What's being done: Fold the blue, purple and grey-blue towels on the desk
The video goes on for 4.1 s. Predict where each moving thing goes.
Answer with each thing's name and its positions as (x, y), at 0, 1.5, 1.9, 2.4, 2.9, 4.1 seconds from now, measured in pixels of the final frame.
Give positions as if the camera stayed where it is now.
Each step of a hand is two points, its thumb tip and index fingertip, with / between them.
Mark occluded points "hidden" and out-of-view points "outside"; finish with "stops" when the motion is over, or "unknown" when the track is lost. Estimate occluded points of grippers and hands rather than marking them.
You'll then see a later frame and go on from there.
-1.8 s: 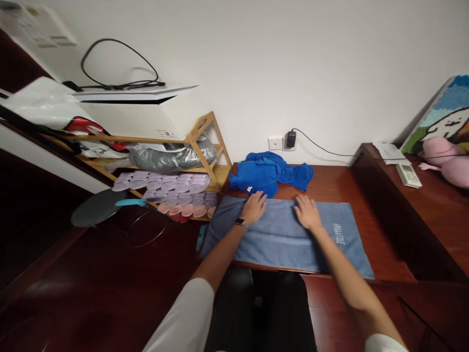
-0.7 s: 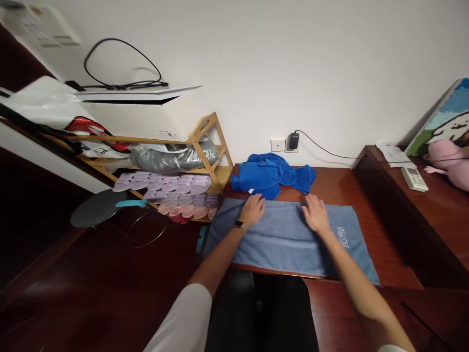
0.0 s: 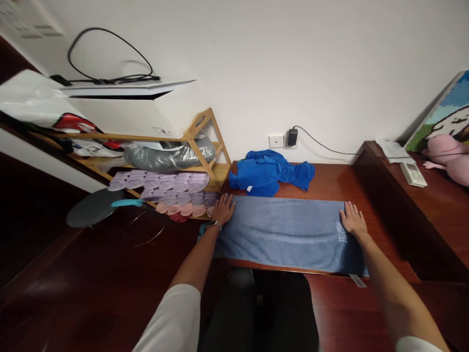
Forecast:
left hand: (233, 203)/(231, 195) (224, 240)/(226, 229) (223, 233)/(225, 225) (230, 207)/(228, 200) (232, 203)/(233, 195) (231, 203)/(232, 195)
right hand: (342, 210)/(347, 202) (336, 245)/(338, 232) (336, 245)/(338, 232) (335, 247)/(338, 233) (324, 213)/(324, 204) (334, 210)/(342, 204)

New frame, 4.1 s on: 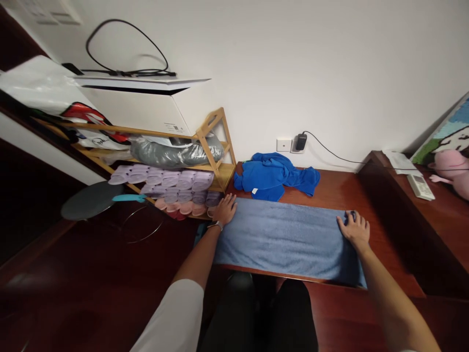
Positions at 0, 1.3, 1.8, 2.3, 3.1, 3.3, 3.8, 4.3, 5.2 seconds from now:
grey-blue towel: (284, 238) (284, 238) (289, 235) (288, 237) (252, 251) (250, 244) (251, 243) (237, 258) outside
left hand: (235, 204)/(236, 195) (241, 199)/(238, 191) (373, 296)/(373, 291) (374, 287)/(376, 286) (210, 265)/(212, 255) (204, 263)/(206, 255) (203, 265)/(205, 267) (180, 266)/(184, 263) (233, 286)/(221, 269)
right hand: (339, 217)/(347, 212) (358, 210)/(359, 209) (355, 212)/(357, 216) unknown

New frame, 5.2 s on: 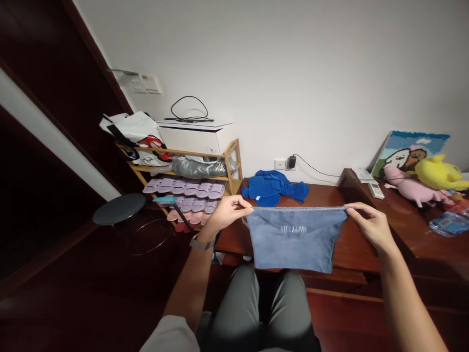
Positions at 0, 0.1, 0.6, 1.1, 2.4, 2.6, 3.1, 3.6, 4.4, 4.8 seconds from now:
grey-blue towel: (293, 239) (296, 237) (300, 229) (294, 227) (291, 230) stops
left hand: (255, 209)/(248, 210) (259, 212)/(251, 212) (268, 186)/(264, 186) (284, 239)/(285, 232) (277, 239)/(275, 228) (276, 237)/(274, 226) (277, 230)/(273, 220) (289, 224)/(289, 214) (283, 212)/(281, 204) (275, 211)/(272, 204)
right hand: (347, 210)/(344, 208) (352, 214)/(350, 212) (341, 195)/(340, 194) (303, 237)/(303, 231) (310, 243)/(314, 235) (310, 241)/(314, 233) (302, 232)/(306, 225) (293, 225)/(294, 217) (296, 214)/(299, 208) (303, 215)/(308, 210)

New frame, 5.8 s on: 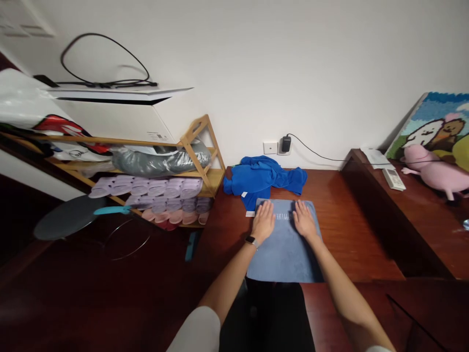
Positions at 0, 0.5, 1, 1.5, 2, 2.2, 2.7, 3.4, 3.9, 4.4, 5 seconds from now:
left hand: (274, 215)/(273, 204) (262, 227)/(260, 214) (270, 240)/(269, 226) (268, 240)/(268, 226) (269, 240)/(268, 225) (268, 240)/(268, 226) (305, 246)/(304, 232) (301, 246)/(301, 232) (264, 241)/(261, 226) (270, 252)/(269, 237) (270, 249)/(268, 233)
right hand: (292, 213)/(294, 204) (309, 230)/(313, 219) (310, 240)/(313, 228) (295, 241)/(298, 228) (285, 243)/(287, 230) (304, 240)/(307, 228) (308, 239)/(310, 227) (308, 239)/(310, 227) (308, 238)/(310, 226) (312, 251)/(314, 237) (298, 252)/(301, 238)

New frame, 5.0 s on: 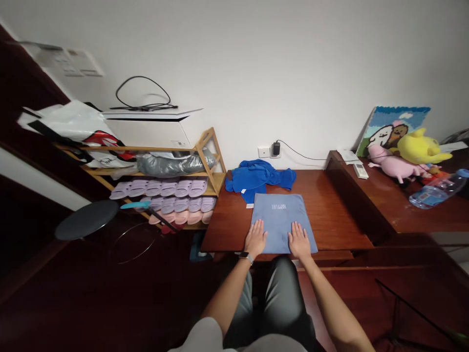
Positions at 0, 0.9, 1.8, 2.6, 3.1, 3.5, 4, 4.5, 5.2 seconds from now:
grey-blue towel: (281, 222) (312, 219) (324, 209) (321, 208) (316, 207) (308, 193) (309, 182) (307, 181) (305, 182)
blue towel: (283, 178) (283, 178) (283, 178) (281, 175) (263, 178) (263, 180) stops
blue towel: (249, 178) (249, 178) (249, 178) (249, 178) (231, 178) stops
left hand: (266, 232)/(264, 221) (247, 228)/(246, 217) (248, 228)/(246, 218) (280, 191)/(283, 185) (251, 181)/(250, 179) (244, 207)/(245, 200) (241, 210)/(241, 204) stops
right hand: (289, 233)/(292, 224) (307, 231)/(314, 223) (318, 230)/(324, 222) (317, 236)/(322, 226) (318, 237)/(320, 226) (323, 210)/(322, 203) (308, 198)/(312, 195) (302, 199)/(303, 194) (265, 192)/(268, 189)

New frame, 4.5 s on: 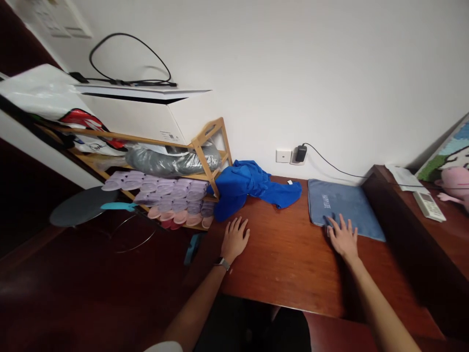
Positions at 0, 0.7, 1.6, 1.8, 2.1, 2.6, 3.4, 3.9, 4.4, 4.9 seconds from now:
blue towel: (279, 194) (277, 195) (278, 195) (293, 246) (303, 312) (340, 320) (294, 265) stops
left hand: (247, 229)/(248, 219) (248, 231)/(248, 220) (229, 225)/(226, 217) (238, 215)/(237, 207) (261, 246)/(268, 232) (246, 295)/(251, 293) unknown
right hand: (329, 227)/(329, 218) (280, 209)/(283, 205) (326, 157)/(322, 161) (343, 197)/(335, 196) (357, 221)/(347, 214) outside (381, 250)/(377, 248) (365, 242)/(364, 239) (339, 251)/(338, 239) (323, 245)/(325, 233)

